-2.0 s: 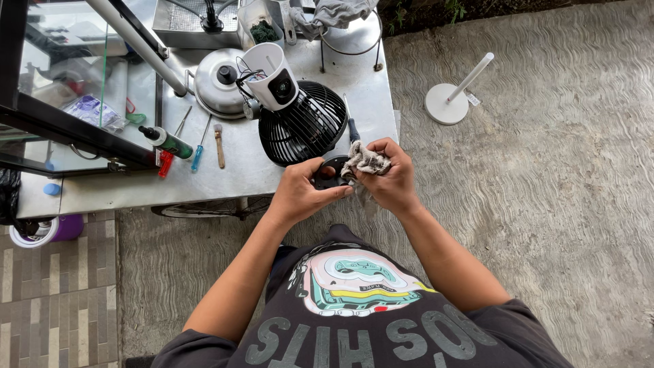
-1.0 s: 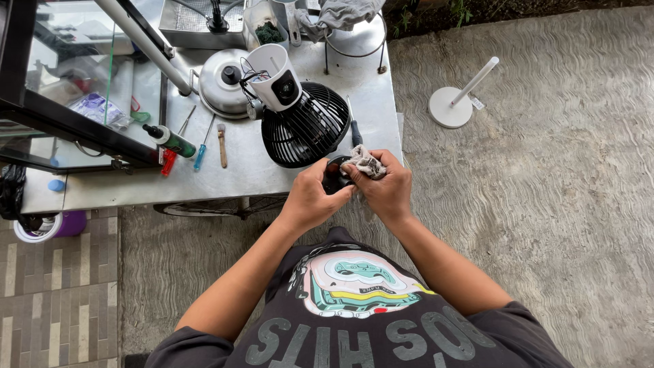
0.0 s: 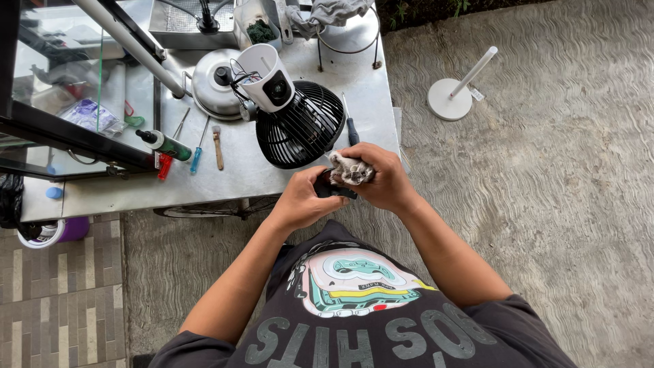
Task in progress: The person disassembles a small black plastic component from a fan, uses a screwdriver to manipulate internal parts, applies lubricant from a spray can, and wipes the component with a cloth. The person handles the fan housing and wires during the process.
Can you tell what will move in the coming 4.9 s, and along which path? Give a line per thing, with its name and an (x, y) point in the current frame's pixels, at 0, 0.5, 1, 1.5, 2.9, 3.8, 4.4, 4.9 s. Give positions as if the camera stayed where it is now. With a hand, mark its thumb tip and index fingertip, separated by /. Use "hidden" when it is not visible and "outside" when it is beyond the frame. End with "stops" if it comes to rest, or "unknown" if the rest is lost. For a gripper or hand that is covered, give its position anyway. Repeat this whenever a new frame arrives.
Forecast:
round black plastic fan plate: (329, 186) (333, 185) (325, 179) (326, 180) (310, 165) (325, 179) (334, 185) (328, 176)
stained white cloth: (350, 170) (364, 163) (359, 169) (351, 164) (364, 161) (350, 168) (361, 165) (361, 165)
left hand: (346, 201)/(342, 187) (343, 206)/(340, 190) (339, 195)/(333, 182) (346, 195)/(342, 175) (322, 177)/(311, 161) (346, 193)/(338, 174) (353, 199)/(345, 183) (347, 190)/(338, 173)
right hand: (336, 180)/(341, 155) (347, 169)/(354, 150) (344, 177)/(350, 154) (335, 169)/(348, 146) (356, 171)/(366, 145) (344, 175)/(346, 154) (350, 169)/(360, 152) (351, 169)/(361, 154)

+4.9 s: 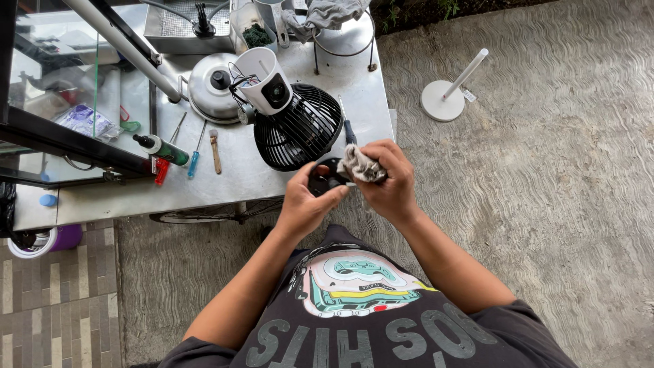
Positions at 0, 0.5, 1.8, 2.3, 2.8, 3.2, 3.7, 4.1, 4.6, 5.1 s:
round black plastic fan plate: (327, 177) (325, 174) (328, 167) (333, 190) (330, 168) (334, 191) (327, 172) (327, 188) (320, 167) (327, 171)
left hand: (346, 190)/(336, 174) (342, 187)/(331, 170) (335, 173)/(325, 143) (343, 203)/(345, 171) (330, 174)/(328, 155) (341, 194)/(342, 174) (336, 183)/(331, 160) (340, 190)/(336, 166) (329, 179)/(320, 156) (335, 181)/(324, 159)
right hand: (350, 170)/(360, 154) (349, 172)/(360, 157) (352, 166)/(366, 154) (348, 179)/(350, 159) (350, 165)/(358, 152) (339, 170)/(350, 152) (341, 174)/(354, 153) (333, 171)/(347, 149) (338, 177)/(349, 156) (346, 160)/(355, 147)

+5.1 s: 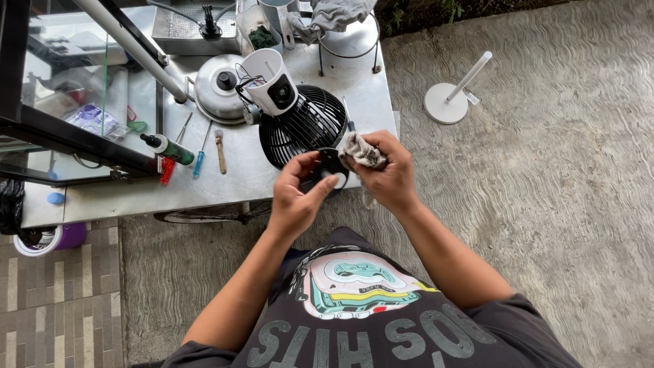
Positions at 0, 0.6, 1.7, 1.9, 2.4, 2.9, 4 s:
round black plastic fan plate: (329, 169) (323, 168) (318, 171) (318, 169) (311, 163) (314, 177) (316, 163)
stained white cloth: (362, 153) (359, 164) (355, 166) (348, 168) (326, 210) (349, 179) (338, 190)
left hand: (336, 179)/(325, 157) (331, 177)/(316, 153) (323, 180)/(316, 161) (325, 178)/(314, 159) (317, 172)/(300, 157) (322, 185)/(316, 162) (316, 168)/(303, 161)
right hand: (347, 158)/(356, 145) (339, 171)/(352, 159) (349, 170)/(348, 153) (345, 171)/(345, 152) (322, 213)/(318, 199) (345, 184)/(346, 166) (335, 191)/(338, 178)

